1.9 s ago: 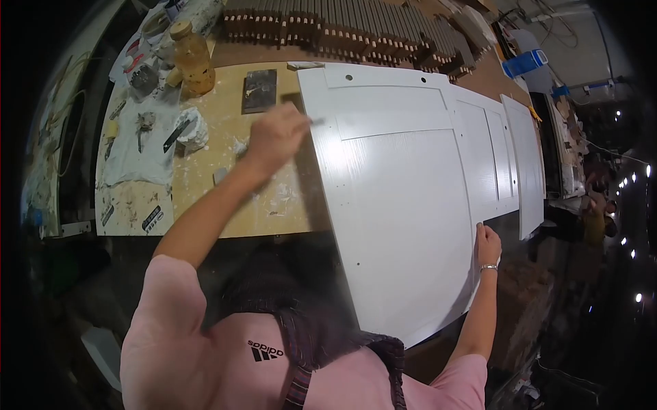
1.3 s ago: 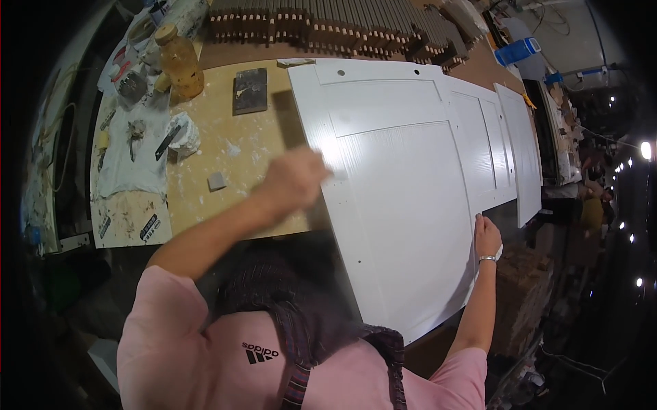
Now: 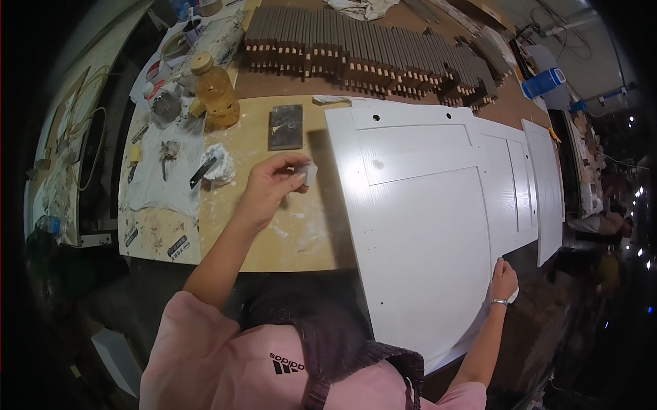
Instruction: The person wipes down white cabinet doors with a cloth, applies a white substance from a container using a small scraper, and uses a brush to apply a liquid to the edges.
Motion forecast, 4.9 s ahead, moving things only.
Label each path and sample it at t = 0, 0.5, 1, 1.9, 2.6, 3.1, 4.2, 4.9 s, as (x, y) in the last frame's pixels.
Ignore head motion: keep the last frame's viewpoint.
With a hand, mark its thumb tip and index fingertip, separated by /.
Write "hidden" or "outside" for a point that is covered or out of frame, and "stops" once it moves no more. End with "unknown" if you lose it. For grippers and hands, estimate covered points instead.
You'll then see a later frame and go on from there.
large white cabinet door: (426, 231) (425, 234) (423, 235) (422, 231) (436, 224) (430, 249) (425, 250) (425, 250)
white wiping cloth: (513, 295) (515, 295) (514, 298) (515, 295) (522, 300) (429, 364) (421, 394) (354, 224)
small gray sanding pad: (307, 174) (327, 140) (318, 103) (354, 236) (375, 333) hidden (239, 228) (227, 230)
left hand: (303, 181)/(305, 156) (327, 160)/(335, 141) (315, 111)/(319, 93) (341, 241)/(356, 226) (369, 333)/(381, 329) (376, 385)/(388, 385) (239, 225)/(231, 212) (362, 217)/(374, 203)
right hand: (501, 258)/(499, 270) (502, 260)/(500, 271) (501, 263)/(500, 275) (502, 256)/(500, 268) (516, 263)/(519, 270) (464, 337)/(446, 340) (448, 377)/(435, 382) (472, 358)/(483, 348)

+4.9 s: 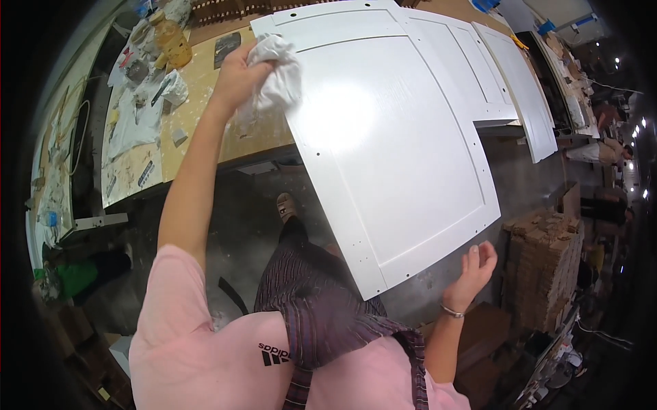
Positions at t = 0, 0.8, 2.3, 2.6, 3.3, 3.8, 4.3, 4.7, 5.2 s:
large white cabinet door: (385, 128) (391, 148) (379, 130) (375, 127) (379, 126) (385, 124) (386, 125) (379, 122) (381, 122)
white wiping cloth: (273, 74) (341, 270) outside (425, 142) (255, 4) (272, 18) (293, 22) (285, 7) (313, 91)
left hand: (277, 64)/(286, 52) (338, 274)/(356, 257) (344, 10)/(343, 0) (414, 155)/(418, 149) (265, 18)/(262, 11) (275, 19)/(266, 15) (291, 30)/(293, 18) (287, 19)/(283, 13) (316, 106)/(320, 88)
right hand: (475, 247)/(486, 236) (442, 240)/(438, 231) (452, 247)/(438, 232) (456, 253)/(443, 238) (459, 252)/(446, 239) stops

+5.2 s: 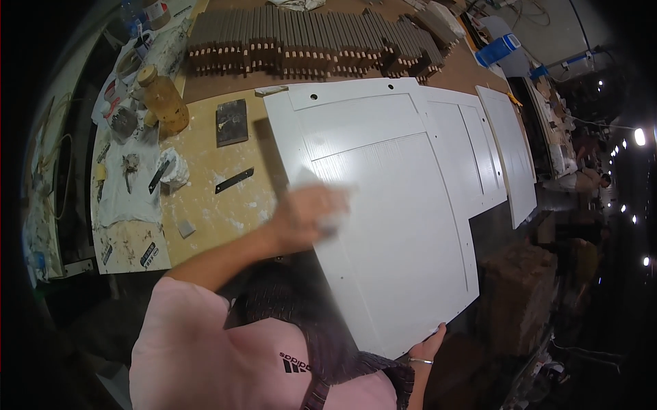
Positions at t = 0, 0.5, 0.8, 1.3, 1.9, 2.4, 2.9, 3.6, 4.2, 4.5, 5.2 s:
large white cabinet door: (380, 210) (381, 210) (376, 209) (381, 213) (393, 238) (400, 261) (416, 190) (475, 144) (410, 116) (414, 131) (455, 149)
white wiping cloth: (331, 213) (324, 116) (337, 201) (393, 330) (311, 301) (283, 324) (430, 183) hidden (533, 67) (467, 189) (337, 206)
left hand: (333, 229)/(340, 213) (340, 150)/(341, 141) (365, 286)/(374, 279) (378, 355)/(396, 345) (329, 282)/(331, 269) (327, 325)/(320, 275) (517, 216)/(480, 135) (513, 290)/(493, 226) (559, 68)/(550, 44) (482, 197)/(489, 184) (339, 196)/(326, 186)
right hand: (443, 320)/(430, 307) (442, 321)/(431, 307) (441, 319)/(430, 304) (438, 313)/(425, 298) (429, 312)/(415, 304) (441, 309)/(433, 308) (346, 316)/(348, 315) (492, 65)/(475, 59) (490, 60)/(486, 75) (490, 93)/(495, 113) (501, 116)/(506, 133)

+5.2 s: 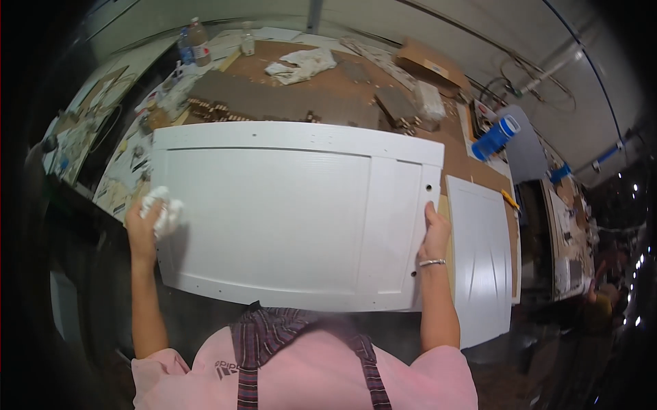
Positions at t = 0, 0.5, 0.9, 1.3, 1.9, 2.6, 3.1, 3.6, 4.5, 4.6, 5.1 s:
large white cabinet door: (293, 215) (274, 213) (273, 216) (277, 205) (319, 215) (327, 221) (312, 230) (303, 240) (312, 240) stops
white wiping cloth: (164, 213) (153, 228) (153, 202) (163, 194) (175, 144) (199, 169) (174, 170) (184, 184) stops
thin black scraper blade: (163, 195) (163, 195) (163, 195) (163, 195) (163, 195) (163, 195) (164, 192) (166, 189) (230, 167) (232, 167) (234, 161)
left hand: (166, 207)/(169, 201) (148, 208)/(157, 208) (150, 180)/(156, 188) (158, 171)/(166, 178) (182, 138)/(181, 133) (209, 180)/(210, 165) (176, 170)/(171, 168) (167, 190)/(168, 188) (226, 184)/(228, 178) (226, 183)/(229, 174) (228, 176)/(232, 167)
right hand: (427, 200)/(430, 222) (426, 195)/(418, 197) (432, 189)/(422, 194) (451, 194)/(441, 198) (480, 222)/(469, 221) (493, 240)/(479, 241) (470, 229)/(459, 233) (441, 233)/(432, 240) (437, 241)/(438, 264) stops

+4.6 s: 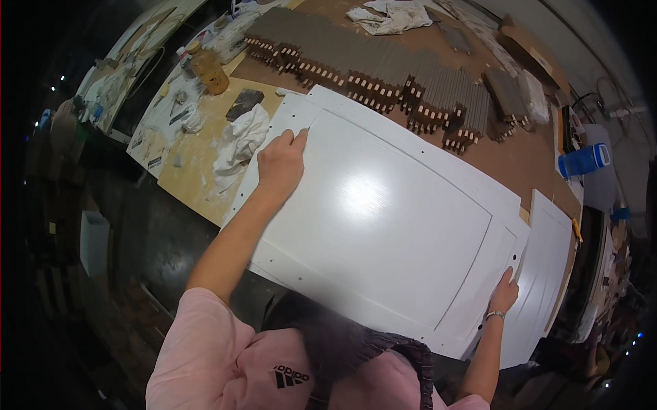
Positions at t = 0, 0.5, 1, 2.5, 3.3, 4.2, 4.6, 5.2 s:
large white cabinet door: (382, 223) (379, 222) (382, 222) (387, 225) (395, 228) (377, 221) stops
white wiping cloth: (240, 143) (240, 143) (240, 143) (347, 173) (385, 333) (311, 222) (311, 268) (192, 211)
thin black scraper blade: (307, 131) (310, 124) (314, 136) (215, 141) stops
left hand: (296, 149)/(302, 139) (300, 141)/(306, 129) (302, 148)/(306, 139) (384, 188)/(400, 183) (381, 337)/(389, 346) (278, 235)/(294, 228) (275, 264)/(289, 259) (198, 201)/(190, 189)

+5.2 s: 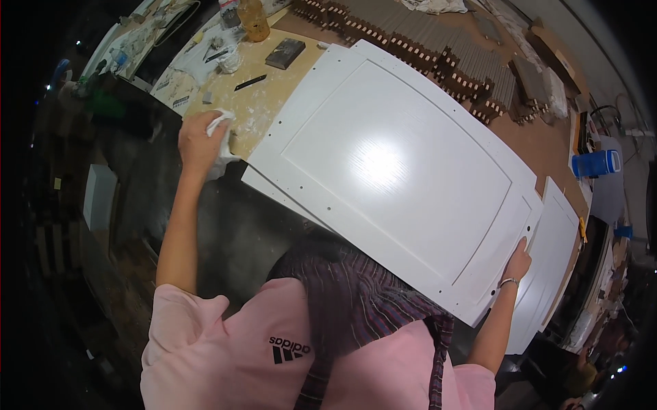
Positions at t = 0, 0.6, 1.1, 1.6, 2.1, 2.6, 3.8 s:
large white cabinet door: (398, 179) (396, 176) (395, 176) (397, 175) (399, 144) (418, 155) (475, 161)
white wiping cloth: (220, 138) (236, 164) (238, 170) (240, 165) (246, 152) (229, 122) (250, 82)
left hand: (228, 128)/(222, 116) (244, 148)/(246, 134) (260, 145)/(260, 138) (258, 145)/(261, 137) (267, 119)/(271, 114) (217, 90)/(225, 92) (266, 19)/(276, 34)
right hand: (524, 234)/(511, 253) (524, 235)/(509, 248) (524, 236)/(509, 250) (526, 238)/(513, 249) (560, 244)/(548, 237) (556, 240)/(545, 236) (565, 250)/(550, 264)

